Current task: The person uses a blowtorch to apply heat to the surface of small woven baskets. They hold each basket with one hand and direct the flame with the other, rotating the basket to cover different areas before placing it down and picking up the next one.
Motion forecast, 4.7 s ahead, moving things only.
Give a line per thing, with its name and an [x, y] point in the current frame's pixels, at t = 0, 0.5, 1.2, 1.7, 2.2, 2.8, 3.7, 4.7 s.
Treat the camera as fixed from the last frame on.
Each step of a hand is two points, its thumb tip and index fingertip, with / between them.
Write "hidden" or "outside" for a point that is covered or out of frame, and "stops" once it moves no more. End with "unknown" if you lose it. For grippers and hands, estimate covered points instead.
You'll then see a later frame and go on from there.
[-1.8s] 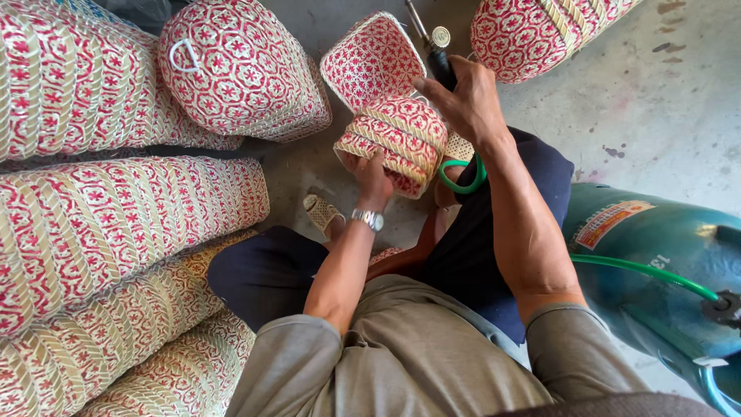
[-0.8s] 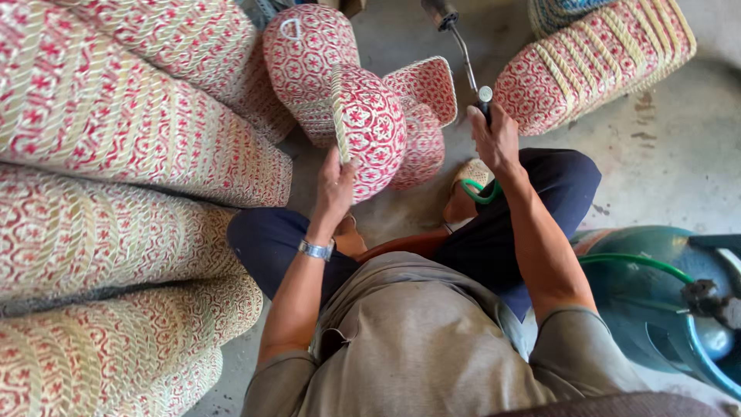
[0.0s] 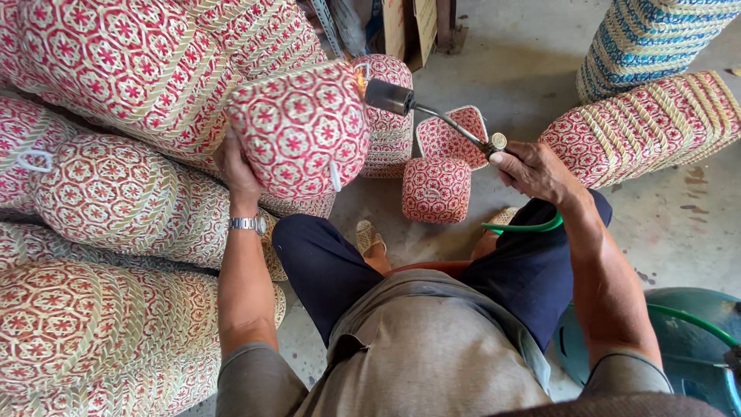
gas blowtorch with green hose: [477, 142] [475, 143] [453, 162] [462, 151] [473, 141] [477, 131] [466, 125] [457, 135]
red patterned woven basket: [301, 130] [283, 102] [285, 84] [286, 88] [293, 93] [322, 116] [339, 129] [344, 129]
left hand: [226, 133]/[249, 124] [218, 136]/[237, 107] [241, 136]/[264, 114] [237, 136]/[249, 123] [242, 133]/[239, 112] [274, 131]/[284, 149] [308, 135]/[317, 155] [312, 138]/[319, 128]
right hand: [493, 155]/[506, 174] [494, 160]/[506, 177] [464, 183]/[482, 184] [477, 175]/[488, 181] [490, 165]/[503, 180] [492, 145]/[505, 155] [484, 138]/[497, 148] [474, 152]/[485, 152]

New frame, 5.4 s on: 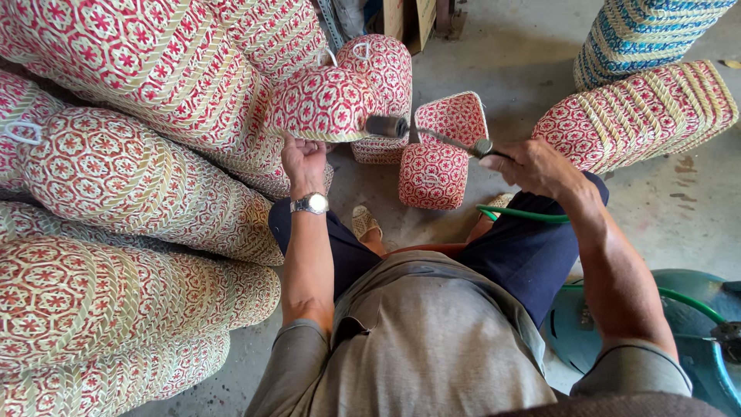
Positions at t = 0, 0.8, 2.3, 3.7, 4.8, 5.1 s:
gas blowtorch with green hose: [465, 147] [491, 119] [479, 103] [409, 166] [412, 130] [421, 152]
red patterned woven basket: [324, 107] [334, 112] [376, 103] [373, 135] [337, 117] [327, 110]
left hand: [281, 133]/[297, 127] [296, 114]/[299, 110] [402, 164]/[407, 148] [341, 183]/[341, 174] [344, 174]/[340, 168] [335, 165]/[336, 159]
right hand: [486, 162]/[494, 163] [514, 136]/[523, 153] [453, 129]/[472, 143] [425, 184]/[431, 177] [422, 155]/[435, 155] [436, 177]/[445, 173]

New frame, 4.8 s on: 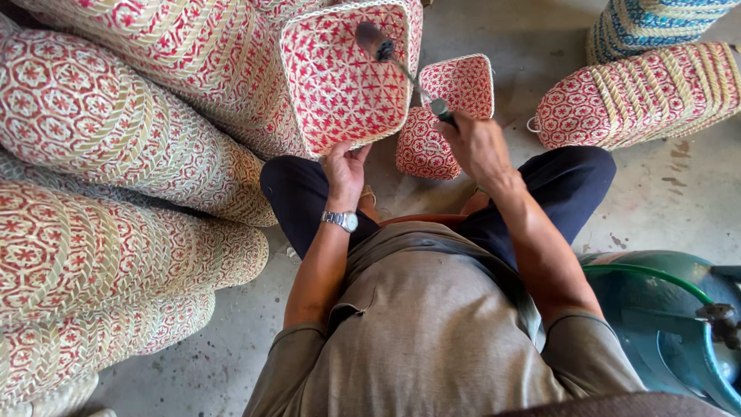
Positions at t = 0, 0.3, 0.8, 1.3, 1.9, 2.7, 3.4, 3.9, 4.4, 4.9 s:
gas blowtorch with green hose: [428, 98] [435, 124] [459, 97] [446, 102] [420, 128] [482, 114] [497, 85] [501, 69] [540, 45] [535, 31]
red patterned woven basket: [346, 76] [335, 66] [354, 72] [396, 80] [403, 81] [367, 94] [379, 73] [432, 77] [437, 51] outside
left hand: [347, 140]/[344, 133] [339, 129]/[340, 122] [342, 129]/[340, 123] [355, 125]/[358, 121] [342, 111]/[360, 117] [326, 119]/[324, 129] [357, 131]/[362, 127] [397, 148]/[347, 120] [384, 102]/[384, 99] [329, 2]/outside
right hand: [437, 128]/[449, 129] [447, 153]/[457, 149] [470, 125]/[481, 130] [450, 131]/[463, 134] [438, 154]/[443, 147] [490, 139]/[498, 155] [474, 115]/[491, 127] [478, 102]/[491, 113] [531, 63]/[524, 85] [532, 47]/[522, 70]

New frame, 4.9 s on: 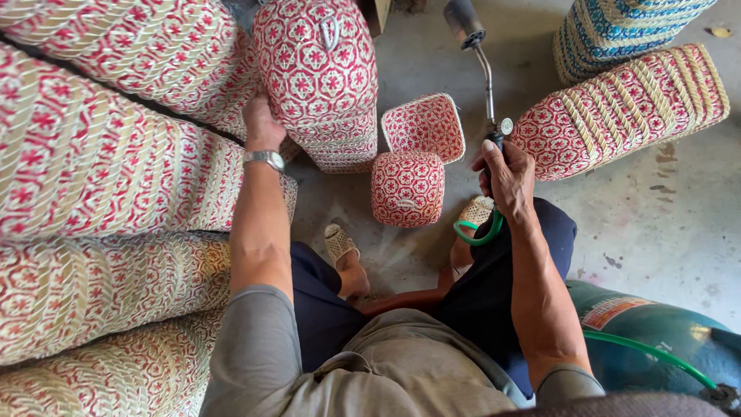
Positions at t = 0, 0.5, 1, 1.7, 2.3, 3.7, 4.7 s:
gas blowtorch with green hose: [491, 120] [475, 114] [474, 112] [475, 104] [479, 106] [483, 188] [458, 224]
red patterned woven basket: [315, 60] [312, 75] [319, 63] [322, 78] [317, 93] stops
red patterned woven basket: [408, 188] [408, 188] [408, 188] [408, 188] [394, 180] [392, 181] [400, 217]
red patterned woven basket: hidden hidden hidden hidden hidden [364, 334] outside
left hand: [261, 80]/[272, 70] [246, 91]/[249, 89] [319, 81]/[264, 55] [318, 96]/[267, 74] [399, 185]/[385, 190] [359, 235]/[337, 208] [400, 256]/[357, 214]
right hand: [489, 142]/[482, 162] [473, 135]/[471, 153] [467, 133]/[468, 148] [463, 127]/[469, 144] [463, 128]/[472, 141] [451, 214]/[461, 214] [429, 256]/[446, 260]

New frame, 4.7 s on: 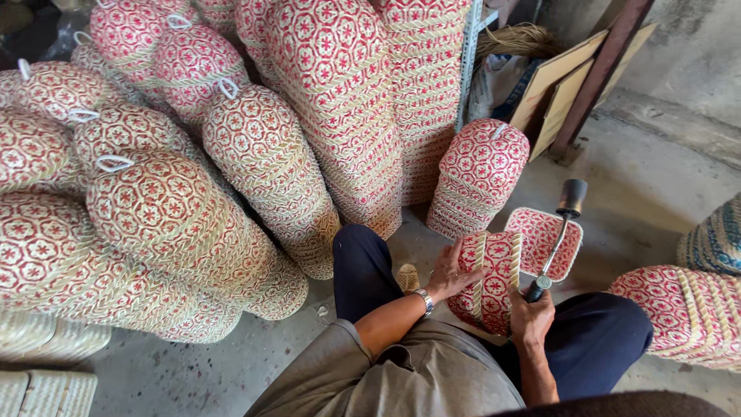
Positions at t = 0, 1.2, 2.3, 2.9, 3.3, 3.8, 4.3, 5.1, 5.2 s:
gas blowtorch with green hose: [546, 269] [536, 266] [585, 209] [576, 232] [564, 221] [516, 237] [533, 223] [546, 213] [527, 208]
red patterned woven basket: [469, 278] [469, 267] [440, 214] [502, 212] [427, 154] [405, 130] [423, 146] [449, 165] [453, 171]
red patterned woven basket: [504, 281] [506, 271] [557, 222] [531, 242] stops
left hand: [488, 275]/[459, 237] [473, 247]/[476, 225] [372, 203]/[377, 195] [433, 240]/[434, 225] [400, 200]/[400, 192] [391, 179]/[384, 169] [397, 193]/[391, 180] [403, 199]/[389, 183] [408, 202]/[396, 187]
right hand: [511, 286]/[523, 297] [509, 283]/[521, 290] [559, 220]/[576, 226] [539, 240]/[547, 244] [548, 241]/[558, 247] [517, 268]/[537, 268] [531, 249]/[550, 251] [539, 233]/[555, 239] [527, 234]/[540, 237]

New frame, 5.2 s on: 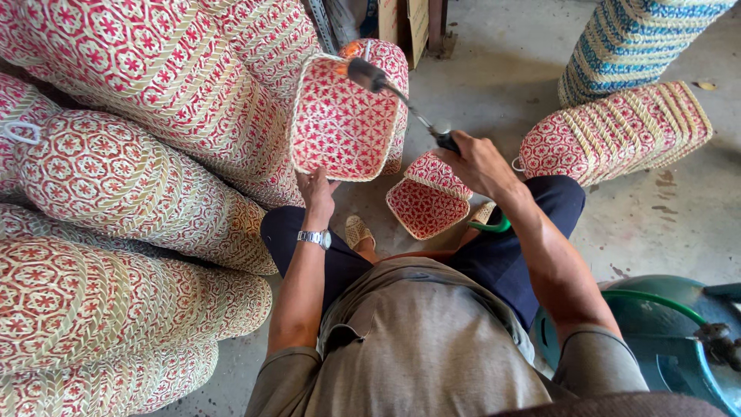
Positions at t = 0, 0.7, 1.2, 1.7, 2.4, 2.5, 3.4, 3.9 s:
gas blowtorch with green hose: [428, 126] [400, 153] [460, 126] [481, 105] [402, 165] [395, 176] [403, 172] [423, 147]
red patterned woven basket: [344, 118] [365, 122] [384, 122] [414, 169] [362, 134] [349, 127] [316, 116] [304, 115]
left hand: [323, 166]/[306, 156] [351, 171]/[343, 160] [379, 179]/[385, 172] [357, 171]/[358, 159] [333, 178]/[333, 164] [326, 177]/[323, 163] [320, 175]/[298, 162] [316, 173]/[298, 165]
right hand: [437, 152]/[451, 150] [413, 179]/[427, 172] [436, 152]/[452, 160] [469, 141]/[488, 140] [418, 184]/[430, 177] [414, 187]/[422, 180] [419, 184]/[435, 181] [432, 175]/[452, 174]

